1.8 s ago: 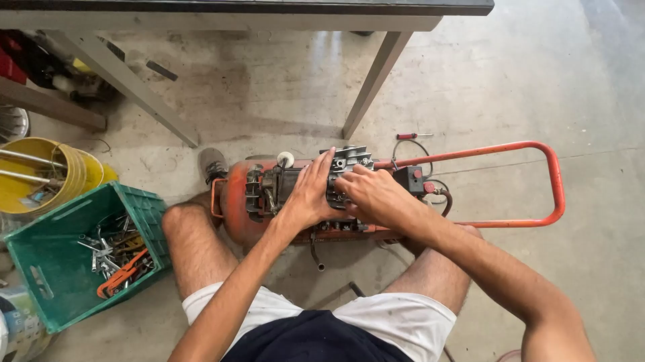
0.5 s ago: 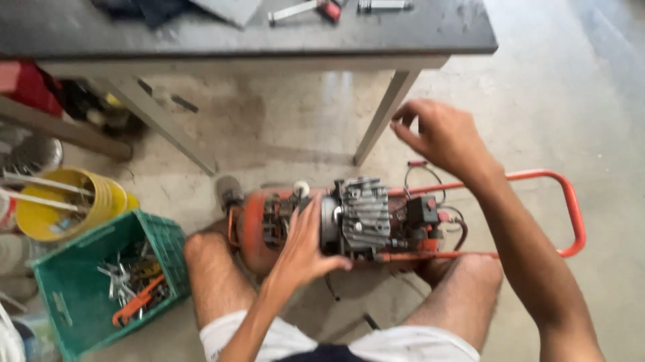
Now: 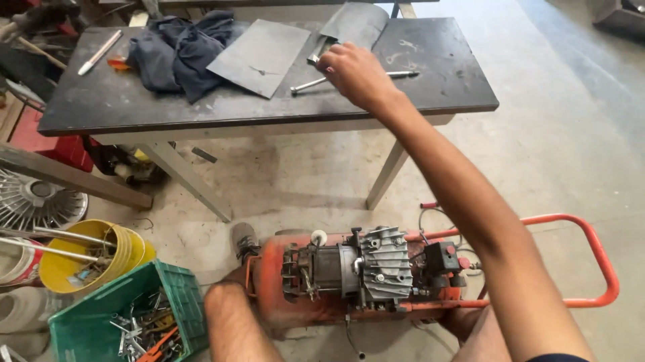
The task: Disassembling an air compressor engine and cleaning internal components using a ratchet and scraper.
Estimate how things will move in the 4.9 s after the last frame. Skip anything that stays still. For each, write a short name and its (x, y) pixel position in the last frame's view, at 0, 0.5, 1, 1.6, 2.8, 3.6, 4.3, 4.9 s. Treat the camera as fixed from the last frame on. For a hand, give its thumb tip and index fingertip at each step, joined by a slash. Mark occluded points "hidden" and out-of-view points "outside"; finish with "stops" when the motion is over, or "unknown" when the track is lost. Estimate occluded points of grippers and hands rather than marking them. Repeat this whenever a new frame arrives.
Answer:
long steel bolt: (310, 84) (340, 137) (434, 268) (429, 270) (401, 270) (398, 270) stops
right hand: (323, 70)/(324, 65) (340, 143)/(330, 134) (419, 264)/(413, 258) (415, 275)/(418, 267) (400, 276)/(399, 271) (402, 275)/(391, 271) (398, 277)/(407, 268) (394, 275)/(401, 268)

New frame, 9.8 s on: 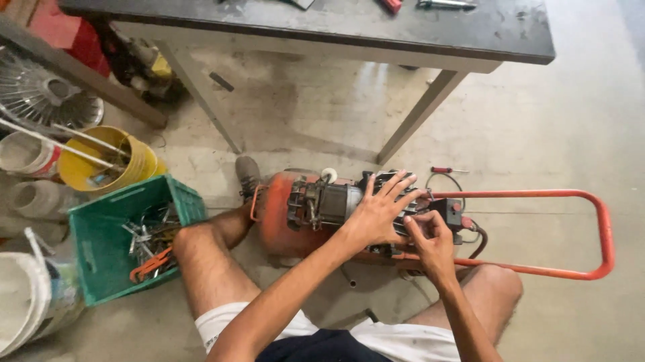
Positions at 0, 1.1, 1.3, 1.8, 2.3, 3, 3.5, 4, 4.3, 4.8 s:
long steel bolt: (446, 4) (446, 4) (446, 4) outside (407, 171) (393, 177) (396, 172) (394, 172) hidden hidden
left hand: (409, 242)/(421, 192) (411, 249)/(423, 195) (420, 263)/(417, 192) (333, 287)/(332, 268) (432, 246)/(426, 207) (411, 227)/(420, 194) stops
right hand: (407, 220)/(412, 222) (424, 206)/(436, 194) (457, 72)/(465, 68) outside (409, 171)/(419, 149) (388, 187)/(398, 176) (399, 176)/(401, 175) (401, 175)/(402, 176) (391, 182)/(394, 179) (392, 185)/(398, 177)

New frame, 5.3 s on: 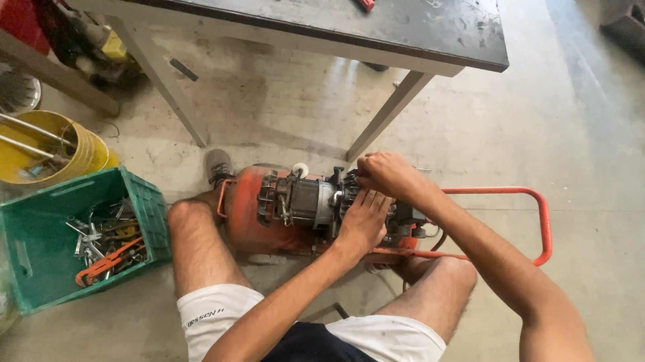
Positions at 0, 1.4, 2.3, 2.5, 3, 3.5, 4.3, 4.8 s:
left hand: (381, 221)/(390, 190) (347, 190)/(344, 184) (356, 187)/(356, 169) (354, 184)/(357, 168) (358, 187)/(357, 165) (355, 186)/(357, 171) (350, 188)/(351, 174) (349, 187)/(353, 171)
right hand: (362, 179)/(368, 176) (355, 226)/(373, 175) (382, 189)/(382, 180) (386, 195)/(385, 187) (395, 200)/(392, 195) (392, 205)/(394, 191) (349, 221)/(365, 176) (364, 211)/(377, 176)

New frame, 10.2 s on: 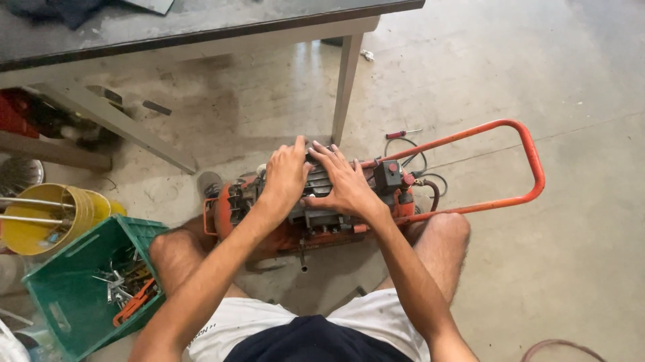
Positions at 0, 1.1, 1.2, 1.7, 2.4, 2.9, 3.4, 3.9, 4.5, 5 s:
left hand: (307, 167)/(305, 146) (306, 168)/(305, 147) (305, 169)/(306, 147) (303, 172)/(307, 145) (305, 167)/(300, 135) (303, 164)/(301, 137) (302, 165)/(304, 146) (337, 217)/(331, 146) stops
right hand: (306, 203)/(309, 151) (306, 203)/(310, 150) (306, 203)/(310, 151) (306, 203)/(311, 152) (306, 202)/(309, 150) (306, 202)/(309, 148) (305, 203)/(309, 151) (342, 190)/(337, 180) (336, 192)/(342, 184) (335, 196)/(336, 188)

